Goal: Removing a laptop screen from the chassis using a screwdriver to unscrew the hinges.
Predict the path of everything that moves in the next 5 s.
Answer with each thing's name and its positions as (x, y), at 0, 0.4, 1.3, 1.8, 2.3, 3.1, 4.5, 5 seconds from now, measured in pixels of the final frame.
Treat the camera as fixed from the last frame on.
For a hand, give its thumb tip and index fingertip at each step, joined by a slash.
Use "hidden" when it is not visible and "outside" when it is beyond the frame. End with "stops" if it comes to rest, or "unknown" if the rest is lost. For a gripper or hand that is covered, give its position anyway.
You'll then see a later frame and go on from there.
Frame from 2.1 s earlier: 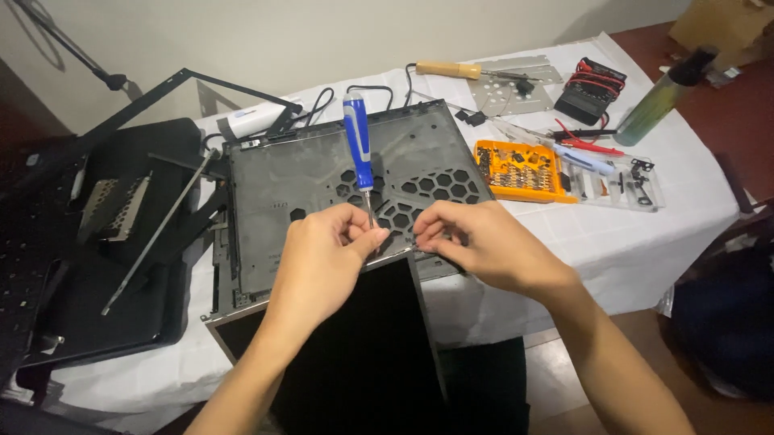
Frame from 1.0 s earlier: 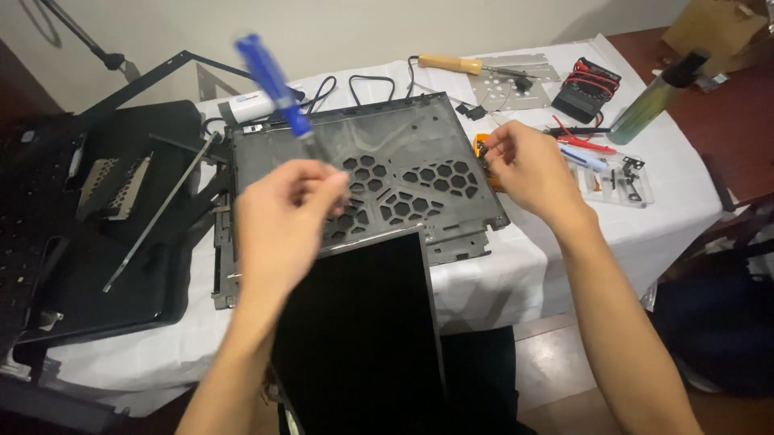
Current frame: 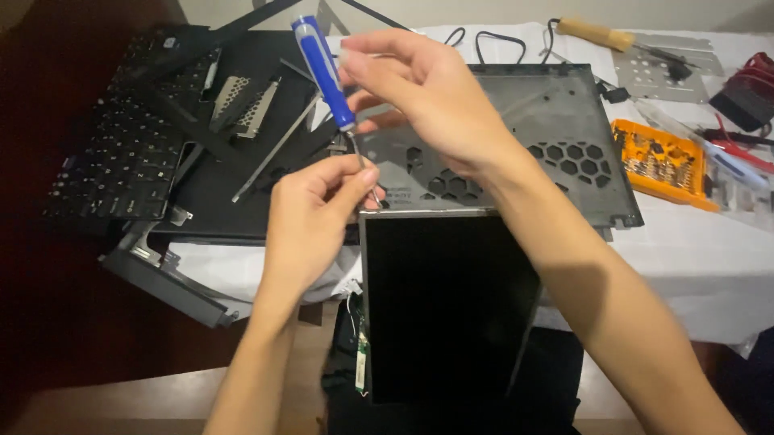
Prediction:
blue-handled screwdriver: (337, 106) (364, 104) (379, 103) (390, 101) (391, 101) (408, 110) (390, 107) (392, 108)
left hand: (374, 173)/(380, 187) (384, 172)/(390, 192) (386, 164)/(404, 171) (392, 163)/(410, 174) (394, 161)/(411, 174) (401, 172)/(417, 182) (400, 177)/(409, 177) (402, 178)/(412, 179)
right hand: (351, 62)/(339, 50) outside/(306, 15) outside/(371, 21) outside/(382, 21) outside/(383, 19) (392, 3)/(404, 41) outside/(368, 18) (378, 56)/(377, 32)

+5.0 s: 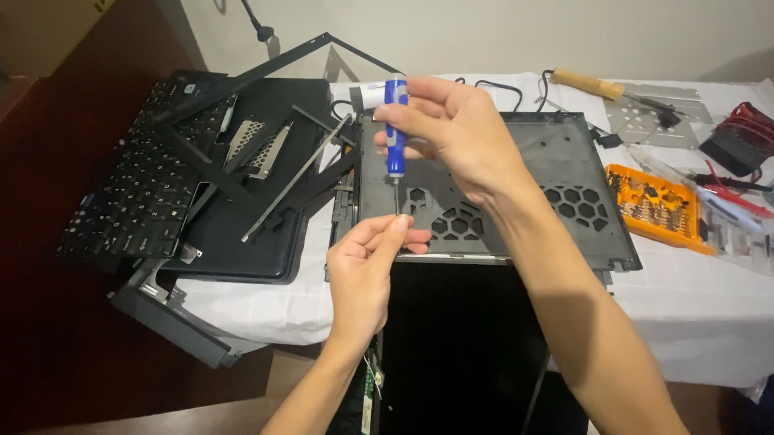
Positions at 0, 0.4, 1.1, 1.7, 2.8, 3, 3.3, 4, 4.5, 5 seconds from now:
blue-handled screwdriver: (395, 157) (394, 155) (391, 157) (391, 154) (402, 157) (400, 158) (402, 159) (330, 165) (305, 167) (307, 172)
left hand: (405, 221)/(413, 221) (404, 221)/(412, 225) (413, 224)/(404, 230) (412, 226)/(393, 230) (420, 230)/(400, 227) (420, 235)/(404, 223) (413, 216)/(408, 206) (379, 208)/(374, 206) (351, 205)/(351, 202) (354, 209)/(354, 206)
right hand: (384, 113)/(382, 90) (382, 121)/(390, 112) (389, 117)/(374, 106) (380, 126)/(364, 106) (397, 261)/(391, 213) (394, 261)/(391, 213) (396, 261)/(388, 214) (396, 253)/(387, 216) (396, 248)/(381, 220) (397, 249)/(375, 222)

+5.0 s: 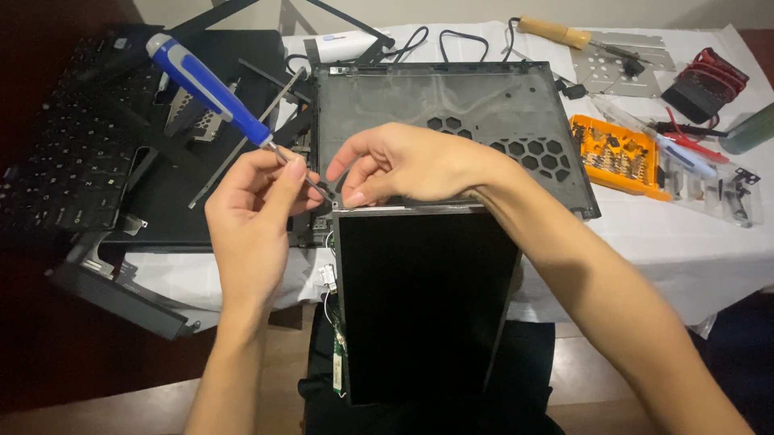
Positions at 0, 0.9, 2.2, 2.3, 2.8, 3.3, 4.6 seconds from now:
blue-handled screwdriver: (244, 121) (286, 125) (313, 90) (315, 92) (330, 98) stops
left hand: (301, 161)/(302, 159) (287, 180)/(305, 172) (328, 124)/(343, 136) (334, 132)/(346, 142) (341, 138)/(354, 149) (352, 150)/(353, 153) (366, 159)/(351, 155)
right hand: (351, 203)/(329, 177) (349, 201)/(322, 176) (360, 195)/(324, 146) (359, 185)/(314, 112) (299, 67)/(298, 62) (314, 68)/(306, 63) (350, 211)/(335, 176)

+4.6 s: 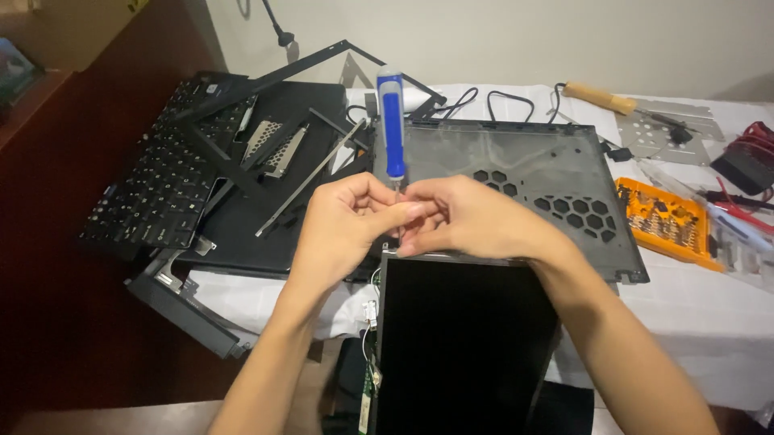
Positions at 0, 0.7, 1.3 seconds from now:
blue-handled screwdriver: (394, 155) (353, 154) (360, 196)
left hand: (424, 210)/(410, 205) (382, 199)/(365, 201) (397, 225)/(370, 243)

